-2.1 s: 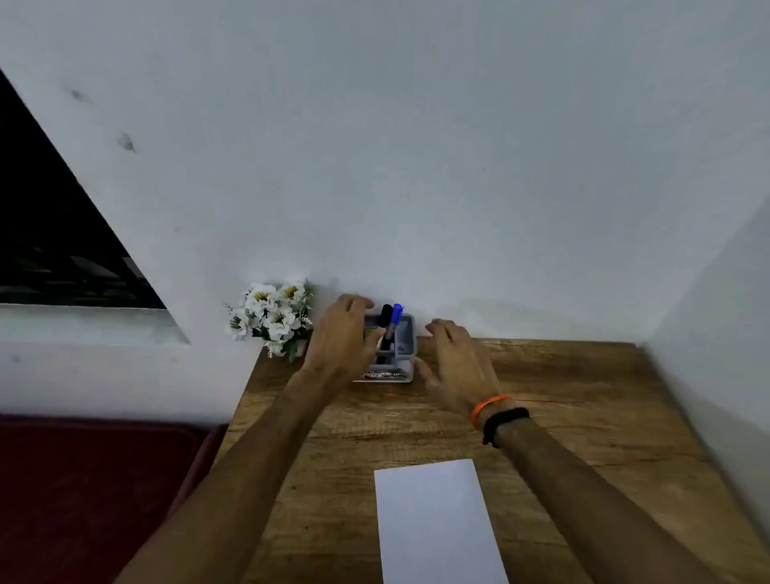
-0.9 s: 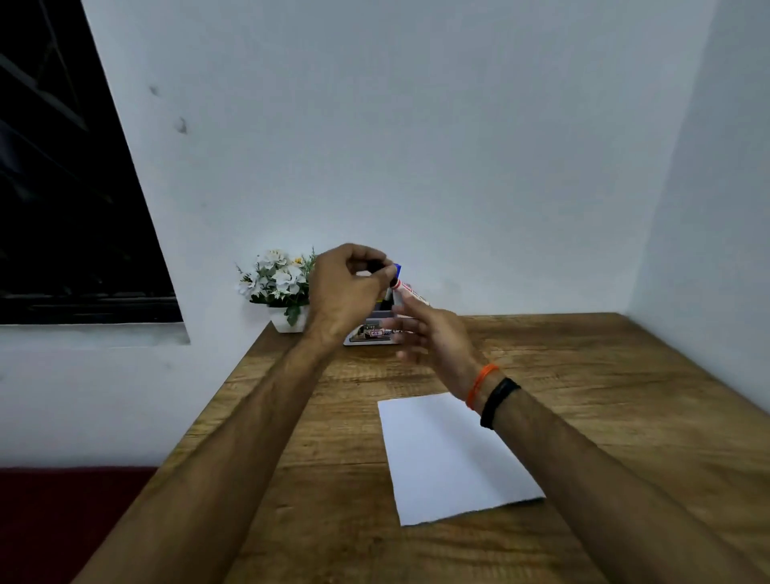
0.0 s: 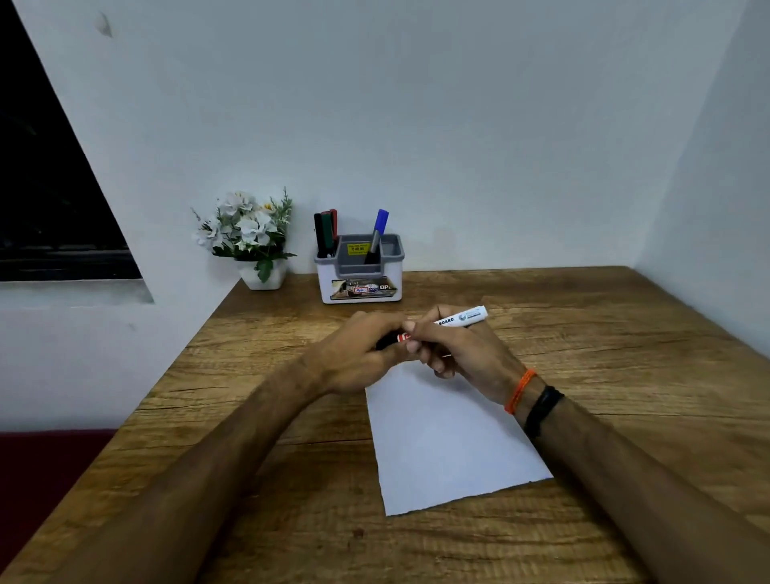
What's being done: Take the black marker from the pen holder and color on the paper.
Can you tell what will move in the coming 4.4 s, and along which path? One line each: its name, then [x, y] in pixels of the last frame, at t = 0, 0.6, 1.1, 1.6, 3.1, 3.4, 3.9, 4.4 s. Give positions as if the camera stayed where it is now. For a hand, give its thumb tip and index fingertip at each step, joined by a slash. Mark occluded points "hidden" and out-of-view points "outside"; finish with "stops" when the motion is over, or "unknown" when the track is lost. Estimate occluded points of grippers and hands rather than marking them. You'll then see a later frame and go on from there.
black marker with white barrel: [443, 324] [452, 327] [459, 318] [444, 335] [399, 394] stops
black marker cap: [386, 341] [388, 348] [357, 357] hidden [348, 361] stops
white sheet of paper: [448, 431] [448, 431] [450, 431] [429, 428] [425, 443] stops
left hand: [421, 339]/[423, 350] [423, 342]/[433, 360] [404, 390]/[413, 351] [386, 378]/[375, 373] [376, 386]/[393, 371] [384, 386]/[398, 368] stops
right hand: [404, 322]/[418, 335] [410, 327]/[437, 340] [431, 309]/[444, 321] [428, 325]/[409, 332] [357, 420]/[352, 416] [357, 425]/[351, 422] stops

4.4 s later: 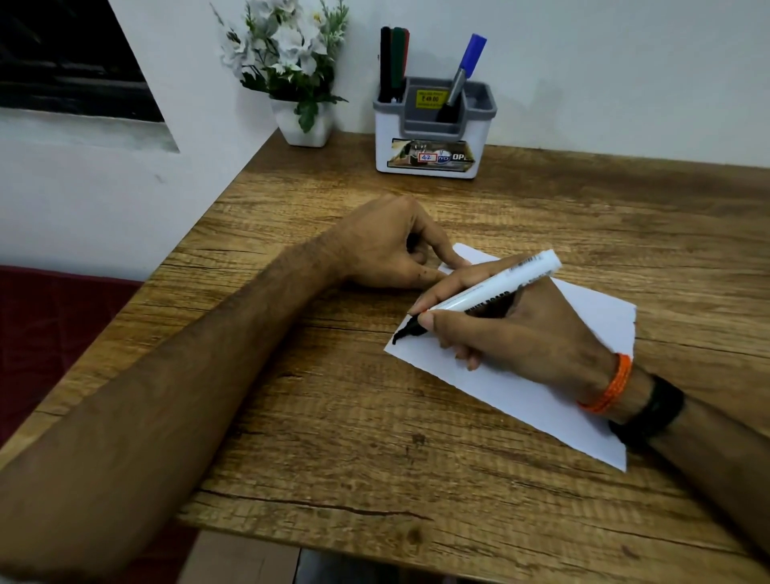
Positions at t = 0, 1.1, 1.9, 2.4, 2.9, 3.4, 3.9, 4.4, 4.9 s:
black marker with white barrel: [479, 294] [477, 291] [571, 202] [560, 203] [534, 202] [499, 217] [493, 219] [496, 179] [492, 156]
black marker cap: [411, 242] hidden [424, 207] [451, 203] [472, 192] [459, 196] [455, 201] [495, 105] [512, 78]
left hand: [456, 279]/[475, 263] [449, 278]/[473, 261] [436, 223]/[442, 201] [453, 220]/[456, 202] [459, 181]/[463, 186] [450, 141]/[461, 199] [455, 142]/[455, 202] [492, 166]/[448, 103] [460, 167]/[428, 146]
right hand: [424, 320]/[419, 316] [425, 311]/[417, 309] [555, 186]/[513, 189] [538, 191]/[517, 200] [538, 179]/[521, 200] [514, 194]/[535, 230] [509, 195]/[531, 232] [480, 203]/[509, 151] [469, 154]/[499, 28]

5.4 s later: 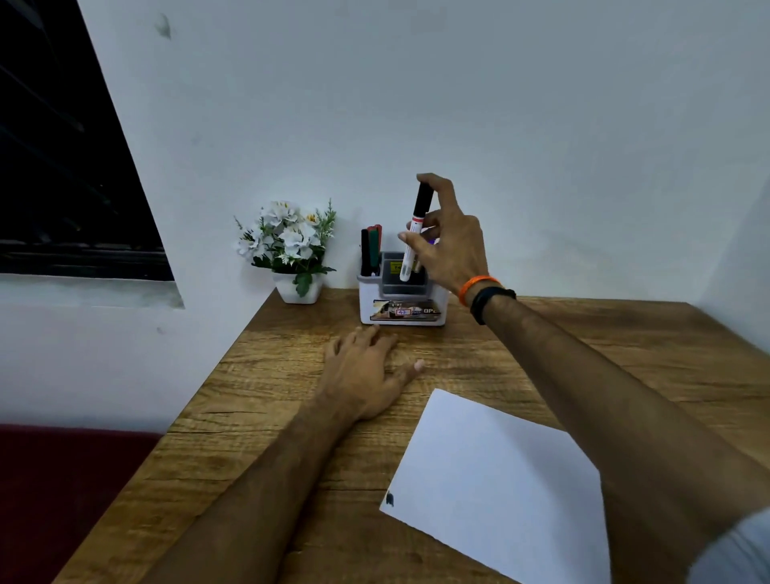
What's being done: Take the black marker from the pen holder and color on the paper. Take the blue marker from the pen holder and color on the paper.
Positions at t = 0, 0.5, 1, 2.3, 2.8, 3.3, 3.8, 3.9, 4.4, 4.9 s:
black marker with white barrel: [414, 235] [396, 264] [389, 265] stops
black marker cap: [423, 200] [397, 242] [387, 244] stops
blue marker with silver and black barrel: [427, 260] [425, 259] [423, 258] [454, 354] [474, 368] [495, 368] [487, 390] [476, 403] [461, 426] [458, 432]
blue marker cap: [433, 243] [431, 242] [429, 241] [399, 348] [417, 380] [428, 386] [378, 386] stops
left hand: [418, 358]/[397, 333] [418, 360]/[397, 333] [418, 360]/[397, 333] [422, 349]/[423, 338] [458, 382]/[453, 392] [474, 386]/[478, 403] [420, 425]/[435, 396] [411, 423]/[436, 402] [415, 429]/[428, 404] [416, 431]/[430, 407]
right hand: [401, 233]/[425, 177] [398, 259]/[394, 217] [419, 253]/[440, 241] [461, 374]/[464, 346] [449, 359]/[458, 379] [453, 364]/[484, 389] [458, 396]/[432, 410] [435, 420]/[418, 428] [417, 457]/[412, 458] [411, 462]/[409, 463]

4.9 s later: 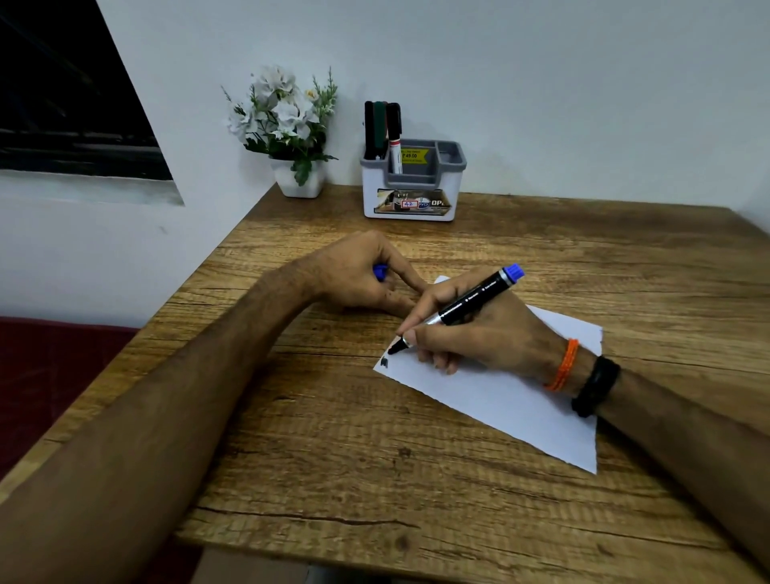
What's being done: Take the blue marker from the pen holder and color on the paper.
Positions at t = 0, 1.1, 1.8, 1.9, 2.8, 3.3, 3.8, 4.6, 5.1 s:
blue marker with silver and black barrel: [457, 309] [459, 306] [459, 305] [459, 305] [518, 236] [480, 240] [461, 238] [460, 225] [463, 238]
blue marker cap: [380, 272] [380, 273] [380, 273] [379, 273] [394, 236] [418, 235] [417, 226] [417, 195] [466, 176]
left hand: [415, 308]/[431, 289] [414, 307]/[429, 288] [418, 309]/[438, 286] [417, 310]/[437, 286] [406, 246]/[410, 232] [422, 251]/[426, 235] [410, 193]/[423, 231] [426, 188]/[425, 196] [468, 205]/[426, 155]
right hand: [407, 331]/[405, 333] [410, 328]/[408, 329] [414, 327]/[411, 329] [413, 328]/[410, 331] [474, 224]/[467, 237] [482, 230]/[454, 232] [473, 229]/[465, 244] [463, 238]/[466, 225] [444, 256]/[459, 143]

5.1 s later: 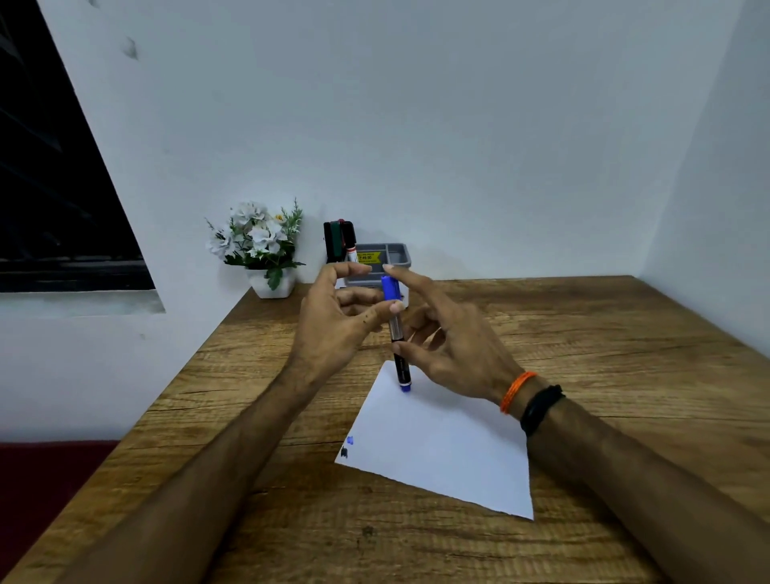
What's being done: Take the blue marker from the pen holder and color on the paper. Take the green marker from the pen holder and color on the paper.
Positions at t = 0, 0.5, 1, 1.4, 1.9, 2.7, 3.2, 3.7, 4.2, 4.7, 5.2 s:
blue marker with silver and black barrel: [397, 334] [394, 235] [377, 246] stops
blue marker cap: [391, 289] [400, 198] [380, 229] [387, 232] stops
green marker with slim black barrel: [337, 243] [337, 243] [337, 243] [337, 243] [338, 241] [337, 224] [397, 293] [414, 360] [420, 318] [430, 328] [429, 324]
green marker cap: [336, 234] [336, 234] [336, 234] [336, 234] [337, 233] [337, 198] [382, 249] [378, 332] [367, 336] [357, 340] [346, 344]
left hand: [400, 306]/[369, 267] [374, 340]/[356, 325] [374, 339]/[358, 322] [375, 338]/[359, 323] [376, 337]/[358, 323] [373, 338]/[357, 323] [375, 339]/[357, 323] [378, 318]/[379, 315] [389, 339]/[392, 340] [402, 337]/[411, 354] [393, 350]/[382, 341]
right hand: [390, 345]/[388, 261] [390, 247]/[404, 178] [378, 243]/[380, 206] [367, 235]/[375, 214] [334, 249]/[341, 224] [323, 216]/[339, 211] [385, 266]/[377, 268] [388, 348]/[395, 330] [405, 321]/[403, 323] [392, 325]/[414, 345] [418, 312]/[407, 314]

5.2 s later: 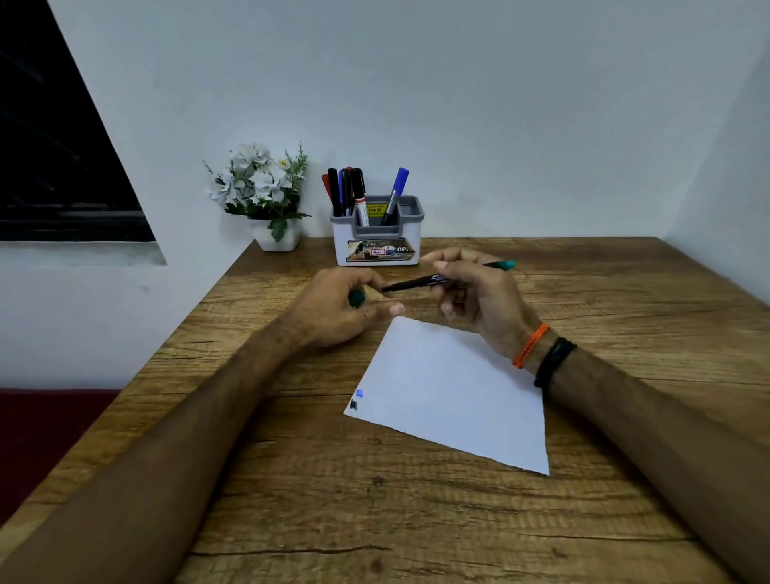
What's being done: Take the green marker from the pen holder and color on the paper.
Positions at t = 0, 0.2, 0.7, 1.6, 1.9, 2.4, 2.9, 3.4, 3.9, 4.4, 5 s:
green marker with slim black barrel: [445, 277] [430, 289] [427, 321] [424, 336] [423, 335] [424, 333] [430, 321] [422, 329] stops
green marker cap: [356, 296] [355, 292] [351, 281] stops
left hand: [406, 304]/[394, 295] [391, 301]/[387, 286] [387, 314]/[385, 289] [398, 314]/[387, 290] stops
right hand: [435, 264]/[422, 266] [422, 276]/[399, 289] [388, 331]/[379, 341] [387, 358]/[376, 363] [389, 356]/[376, 363] [388, 355]/[377, 363] [381, 348]/[371, 353] [379, 362]/[373, 368] stops

